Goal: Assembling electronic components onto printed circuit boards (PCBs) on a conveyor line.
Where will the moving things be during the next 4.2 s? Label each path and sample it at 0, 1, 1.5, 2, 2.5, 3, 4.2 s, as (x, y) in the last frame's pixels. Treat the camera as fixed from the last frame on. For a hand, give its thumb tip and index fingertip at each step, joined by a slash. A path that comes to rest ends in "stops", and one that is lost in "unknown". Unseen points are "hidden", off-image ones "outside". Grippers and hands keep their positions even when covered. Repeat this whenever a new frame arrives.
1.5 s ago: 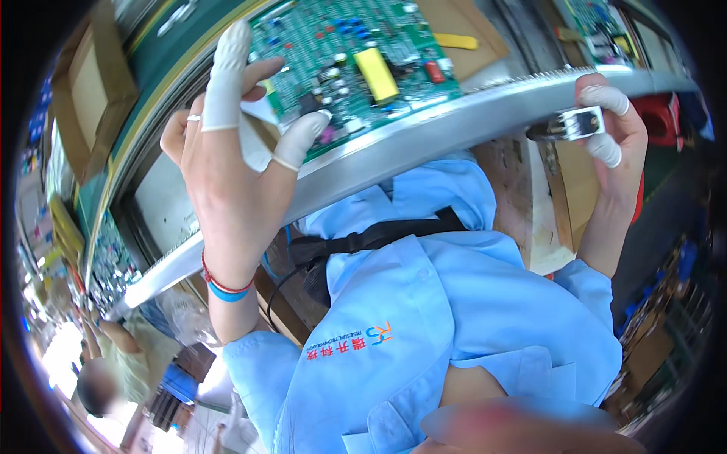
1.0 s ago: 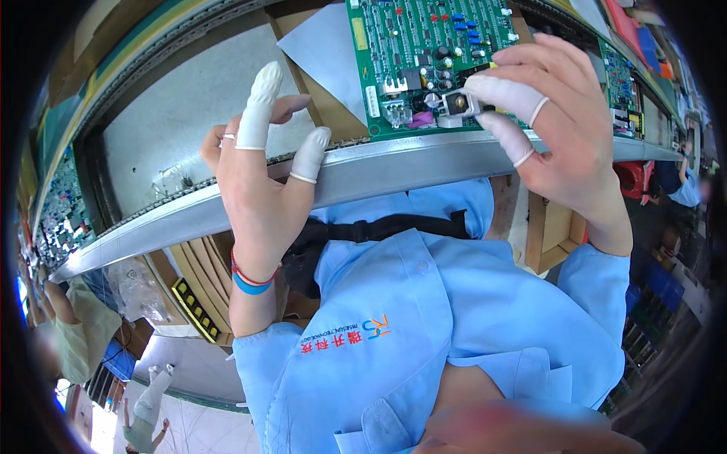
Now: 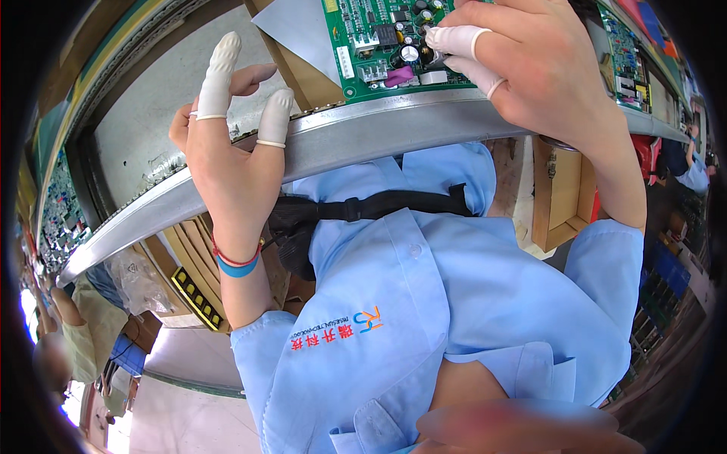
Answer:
green circuit board: (400, 34) outside (573, 26) (588, 31) (617, 50) (626, 57) (626, 57)
green circuit board: (59, 216) (44, 239) (74, 193) (108, 143) (323, 5) (394, 5) (394, 5)
left hand: (281, 97)/(241, 38) (69, 200)/(56, 196) (66, 204)/(67, 208) (80, 164)/(75, 147) (287, 27)/outside outside outside
right hand: (458, 54)/(448, 37) (435, 96)/(397, 66) (555, 92)/(530, 59) (572, 87)/(561, 66) (605, 86)/(598, 69) unknown

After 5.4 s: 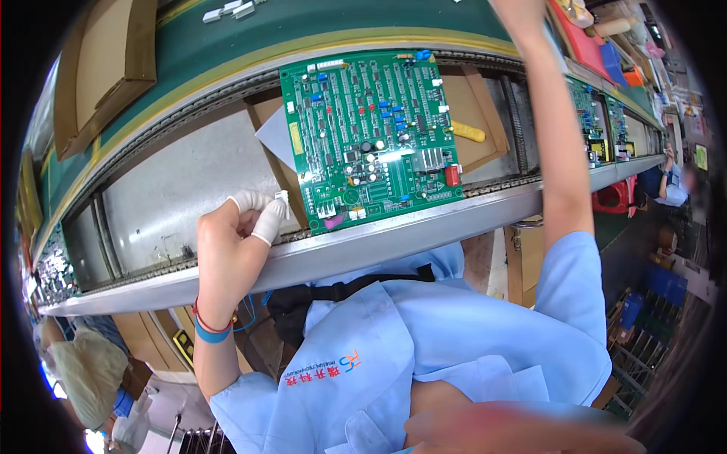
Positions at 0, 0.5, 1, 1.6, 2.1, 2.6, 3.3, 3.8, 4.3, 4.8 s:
white plastic connector: (282, 204) (304, 194) (307, 191) (308, 196) stops
small finned heatsink: hidden hidden hidden hidden hidden (142, 65) (134, 62) (111, 48) (96, 64) (135, 85)
small white box component: hidden hidden hidden hidden hidden hidden hidden hidden (343, 140) (373, 208)
left hand: (278, 204)/(271, 212) (299, 200)/(290, 207) (300, 201)/(288, 209) (306, 196)/(294, 198) (217, 130)/(202, 143) (133, 77)/(138, 74) (137, 61)/(132, 53) (106, 54)/(104, 49) (91, 84)/(89, 70) (157, 143)/(150, 114)

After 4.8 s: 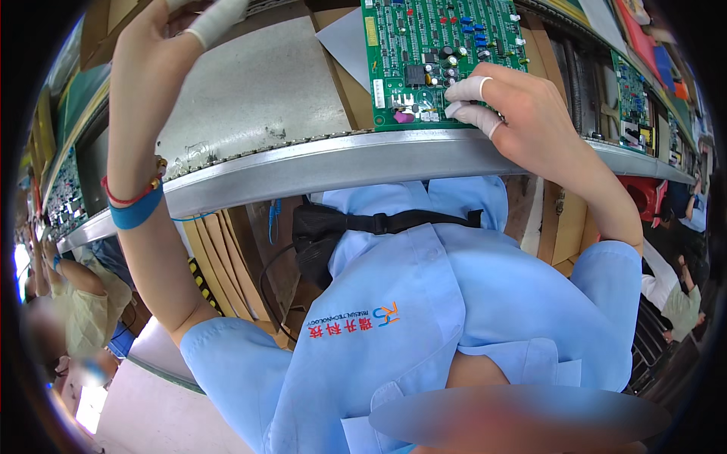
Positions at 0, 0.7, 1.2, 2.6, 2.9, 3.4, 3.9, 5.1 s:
small finned heatsink: outside (341, 34) (345, 43) (382, 82) (384, 82) (390, 75) stops
left hand: (212, 21)/outside (331, 32)/(321, 24) (343, 45)/(333, 28) (367, 157)/(338, 80) (381, 159)/(352, 78) (336, 128)/(296, 37) unknown
right hand: (464, 110)/(460, 99) (463, 111)/(460, 99) (454, 121)/(449, 107) (432, 87)/(400, 68) (435, 87)/(402, 71) unknown

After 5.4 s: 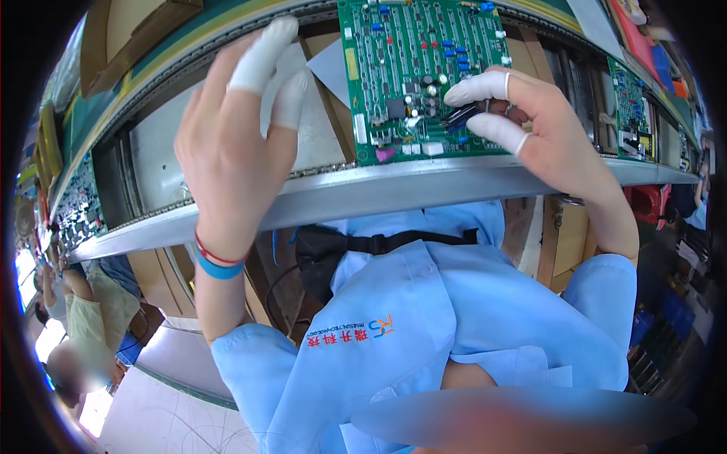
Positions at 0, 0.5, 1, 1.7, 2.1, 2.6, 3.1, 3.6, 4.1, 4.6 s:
dark cylindrical capacitor: (460, 115) (412, 126) (409, 131) hidden hidden (416, 132) stops
yellow transformer: hidden hidden hidden hidden hidden (152, 281) (113, 245) (219, 190) (293, 179) (284, 179)
silver heatsink with black chip: hidden hidden hidden hidden hidden hidden (580, 209) (630, 194) (447, 138) (437, 132)
left hand: (285, 77)/(290, 31) (267, 176)/(257, 154) (271, 178)/(268, 159) (195, 290)/(186, 294) (199, 279)/(189, 283) (151, 275)/(147, 270) (106, 258)/(100, 234) (177, 197)/(179, 138) (305, 224)/(268, 143) (293, 217)/(261, 139)
right hand: (475, 123)/(456, 100) (436, 137)/(422, 111) (446, 152)/(412, 121) (568, 93)/(565, 58) (626, 206)/(630, 202) (558, 182)/(567, 175) (586, 209)/(585, 203) (627, 213)/(641, 188) (472, 152)/(467, 127) (472, 146)/(453, 127)

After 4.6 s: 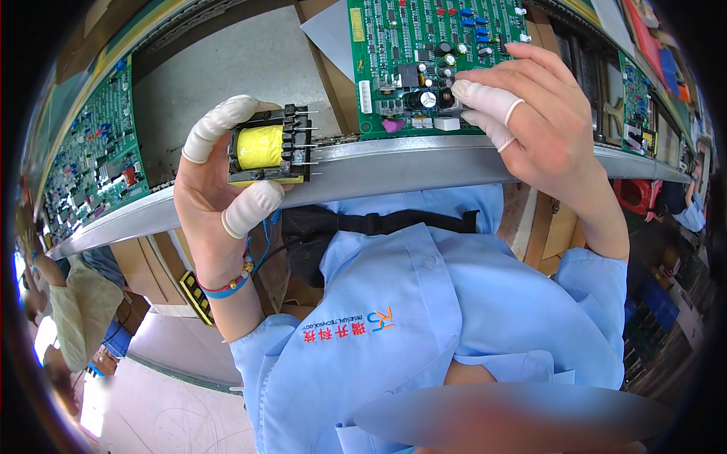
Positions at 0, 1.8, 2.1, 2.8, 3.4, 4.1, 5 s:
green circuit board: (441, 57) (441, 57) (461, 51) (461, 20) (579, 61) (617, 87) (642, 107)
green circuit board: (102, 148) (102, 148) (102, 148) (128, 126) (174, 89) (417, 44) (415, 45)
yellow transformer: (268, 146) (375, 69) (650, 144) stops
left hand: (280, 193)/(241, 101) (450, 111)/(503, 40) (446, 88)/outside (93, 151)/(82, 147) (128, 120)/(109, 108) outside outside

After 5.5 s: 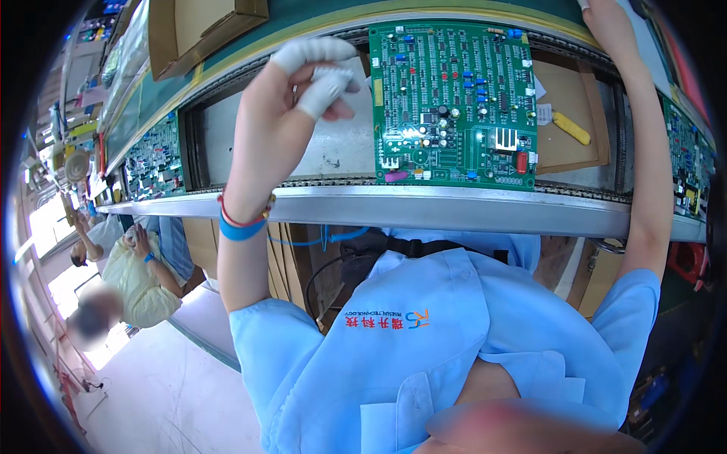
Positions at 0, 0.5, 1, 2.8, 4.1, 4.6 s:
white plastic connector: (341, 75) (313, 127) (317, 140) (374, 153) stops
long white pin connector: (524, 12) (424, 71) (412, 27) stops
left hand: (339, 73)/(353, 50) (336, 129)/(345, 114) (332, 145)/(336, 111) (180, 40)/(179, 37) outside outside
right hand: outside (451, 61)/(445, 48) (432, 19)/(438, 18) unknown

